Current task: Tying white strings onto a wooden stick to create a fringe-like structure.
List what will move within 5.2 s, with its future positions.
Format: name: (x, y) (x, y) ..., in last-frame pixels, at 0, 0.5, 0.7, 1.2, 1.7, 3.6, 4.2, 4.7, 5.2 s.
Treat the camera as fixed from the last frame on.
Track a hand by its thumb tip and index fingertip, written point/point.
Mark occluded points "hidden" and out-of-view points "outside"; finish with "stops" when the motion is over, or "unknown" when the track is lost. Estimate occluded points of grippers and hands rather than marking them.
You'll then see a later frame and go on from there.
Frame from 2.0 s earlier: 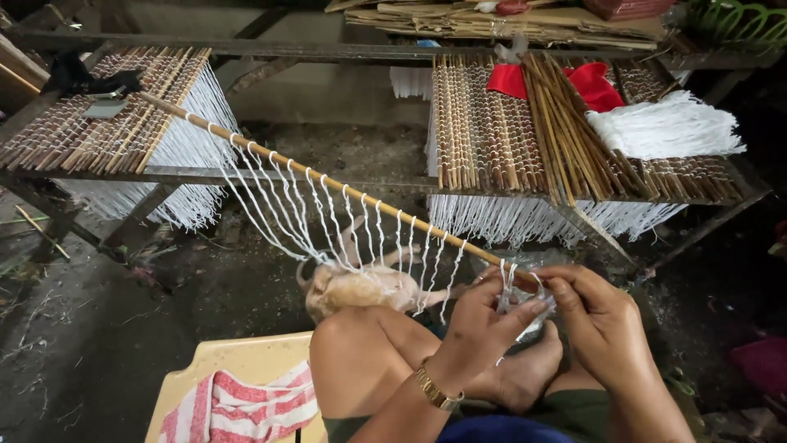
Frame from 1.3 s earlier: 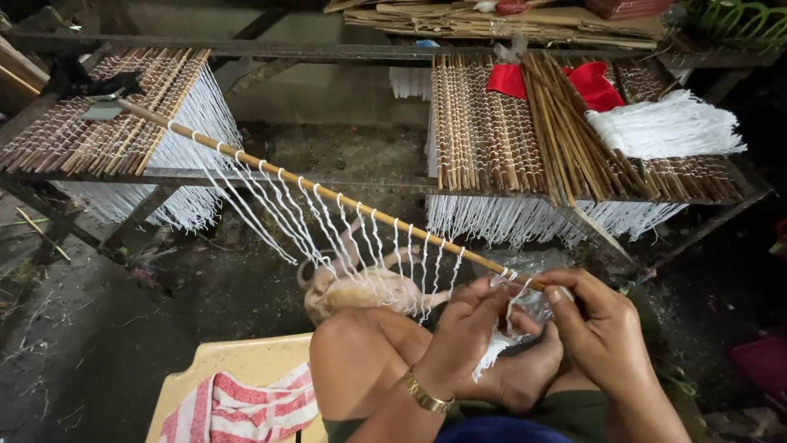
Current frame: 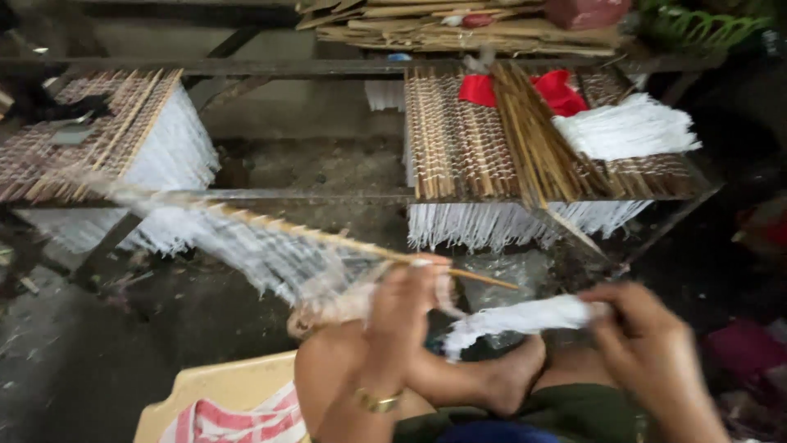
wooden stick with white string fringe: (307, 233) (186, 253) (214, 249) (283, 234) (285, 222) (465, 138) (527, 152) (399, 9) (310, 30)
small bundle of white strings: (523, 317) (556, 371) (568, 390) (588, 424) stops
left hand: (428, 266)/(449, 265) (340, 267)/(364, 267) (363, 270)/(386, 268) (456, 287)/(472, 278) (463, 299)/(468, 298) (239, 155)/(237, 106) (335, 141)/(344, 133) (318, 49)/(315, 37) (278, 79)/(280, 82)

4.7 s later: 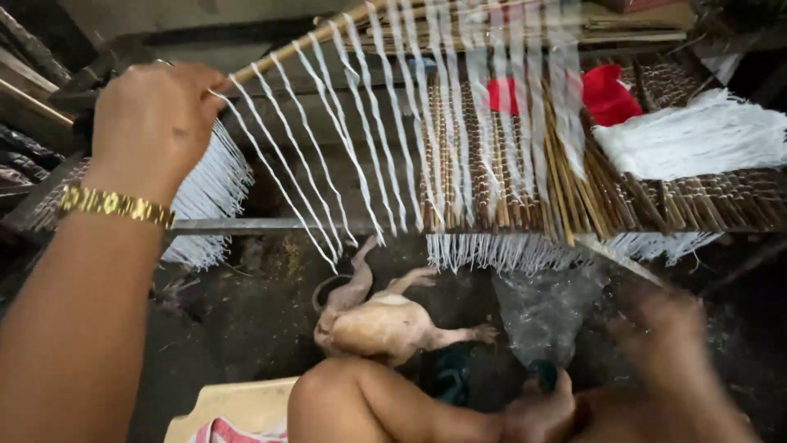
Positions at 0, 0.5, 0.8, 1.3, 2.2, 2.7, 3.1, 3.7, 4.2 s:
wooden stick with white string fringe: (363, 12) (274, 43) (340, 104) (362, 127) (393, 154) stops
left hand: (221, 101)/(221, 85) (209, 124)/(216, 125) (283, 187)/(284, 191) (317, 206)/(321, 213) (489, 310)/(503, 280) (522, 401)/(542, 389) outside/(535, 428) (543, 422)/(537, 436) outside
right hand: (624, 326)/(627, 304) (535, 373)/(533, 369) (539, 383)/(546, 373) (548, 380)/(547, 378) (549, 376)/(539, 368) (561, 388)/(553, 372) (557, 383)/(550, 371) (553, 395)/(550, 382) outside

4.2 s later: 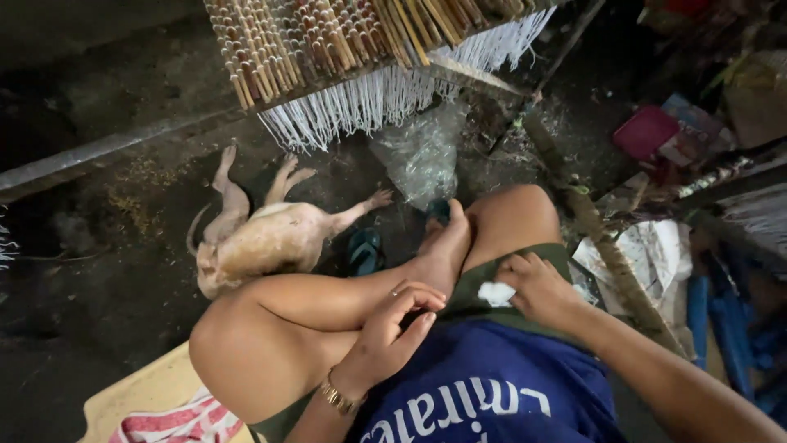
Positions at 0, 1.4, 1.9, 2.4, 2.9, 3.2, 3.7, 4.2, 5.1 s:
small bundle of white strings: (497, 294) (286, 212) (264, 205) (272, 222) (236, 250) (219, 308) outside (139, 337) (291, 328)
thin wooden stick: hidden hidden hidden (493, 4) (457, 227) (472, 265) (587, 271) (314, 230) (513, 246)
left hand: (429, 311)/(440, 309) (377, 238)/(376, 236) (379, 224)/(377, 223) (354, 211)/(351, 223) (304, 184)/(309, 187) (293, 208)/(309, 197) (355, 261)/(353, 243) (251, 233)/(317, 235) (294, 260)/(321, 233)
right hand: (512, 296)/(497, 283) outside outside outside (412, 230)/(423, 228) (416, 263)/(422, 262) (429, 269)/(454, 257) (482, 235)/(482, 228) (407, 253)/(400, 222)

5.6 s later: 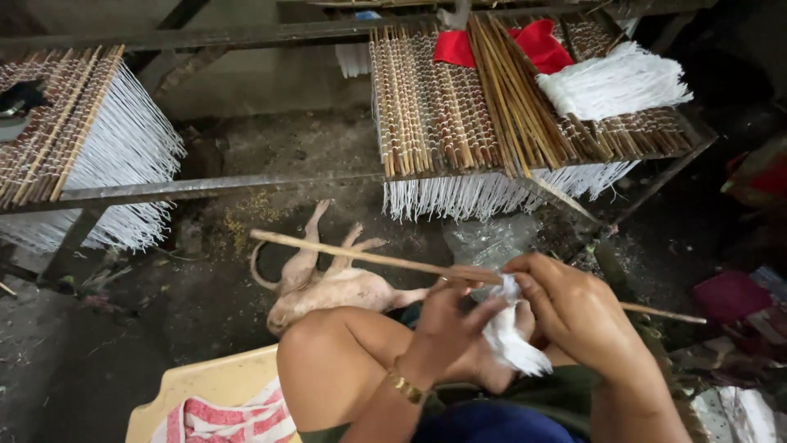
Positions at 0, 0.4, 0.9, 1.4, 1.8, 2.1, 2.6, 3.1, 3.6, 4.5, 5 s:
small bundle of white strings: (508, 330) (487, 290) (483, 305) (480, 310) (486, 293) (496, 298) (490, 296) (491, 304) (485, 307) (484, 295) (546, 279)
thin wooden stick: (486, 279) (490, 268) (478, 267) (477, 269) (467, 265) (468, 260) (465, 264) (464, 264) (466, 268) (479, 264) (564, 200)
left hand: (491, 295)/(488, 274) (481, 291)/(484, 285) (467, 284)/(480, 286) (435, 271)/(443, 265) (468, 285)/(474, 291) (495, 299)/(495, 293) (489, 293)/(486, 297) (488, 297)/(490, 292) (473, 291)/(480, 287) (404, 275)/(419, 274) (386, 284)/(373, 298)
right hand: (522, 282)/(514, 271) (528, 287)/(516, 267) (508, 278)/(513, 277) (503, 284)/(507, 276) (509, 278)/(502, 269) (494, 294)/(502, 266) (506, 278)/(502, 267) (503, 282)/(503, 271) (500, 285)/(501, 270) (513, 280)/(512, 267) (617, 241)/(616, 236)

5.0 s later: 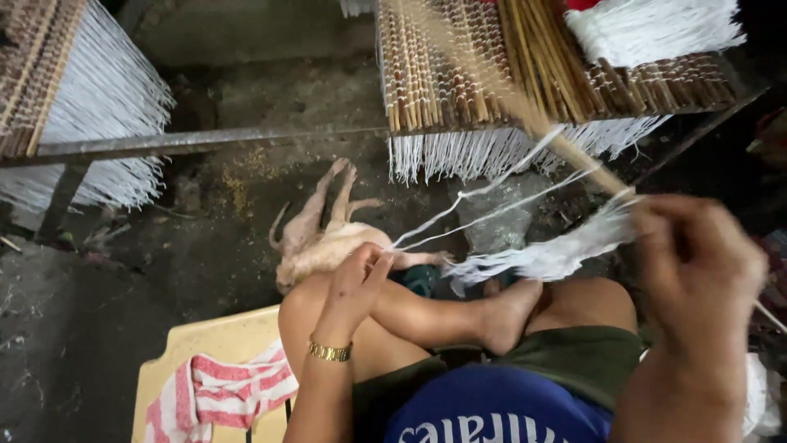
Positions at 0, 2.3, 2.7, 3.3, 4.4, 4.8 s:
small bundle of white strings: (559, 252) (581, 195) (495, 268) (507, 264) (506, 274) (499, 271)
thin wooden stick: (588, 166) (527, 108) (464, 208) (457, 222) (433, 221) (435, 217)
left hand: (387, 252)/(374, 267) (399, 218)/(401, 225) (441, 208)/(458, 200) (490, 249)/(501, 250) (489, 252)/(490, 278) (483, 246)/(495, 245)
right hand: (644, 213)/(643, 209) (626, 127)/(626, 123) (553, 237)/(540, 222) (545, 242)/(536, 231) (514, 245)/(538, 246) (524, 244)/(535, 239)

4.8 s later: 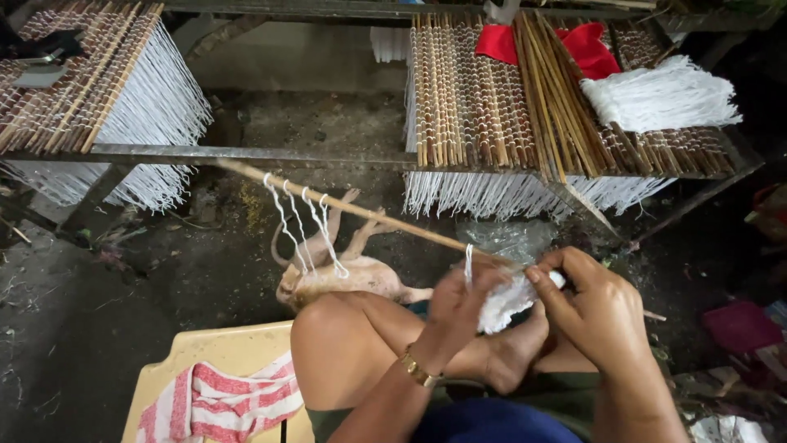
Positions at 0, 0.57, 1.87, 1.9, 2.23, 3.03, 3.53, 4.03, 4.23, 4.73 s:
small bundle of white strings: (510, 300) (515, 302) (501, 310) (501, 308) (529, 300) (527, 299) (526, 299) (517, 300) (516, 296) (509, 301)
thin wooden stick: (453, 244) (456, 241) (442, 229) (446, 231) (489, 241) (487, 237) (486, 234) (431, 228) (426, 227) (417, 221)
left hand: (497, 274)/(508, 274) (490, 276)/(493, 259) (444, 242)/(449, 268) (436, 239)/(441, 266) (353, 218)/(366, 227) (389, 258)/(402, 265) (489, 243)/(506, 244) (475, 256)/(489, 251) (514, 278)/(520, 282) (508, 275)/(503, 293)
right hand: (536, 276)/(546, 272) (539, 275)/(550, 273) (531, 275)/(538, 268) (534, 276)/(541, 267) (562, 274)/(568, 264) unknown

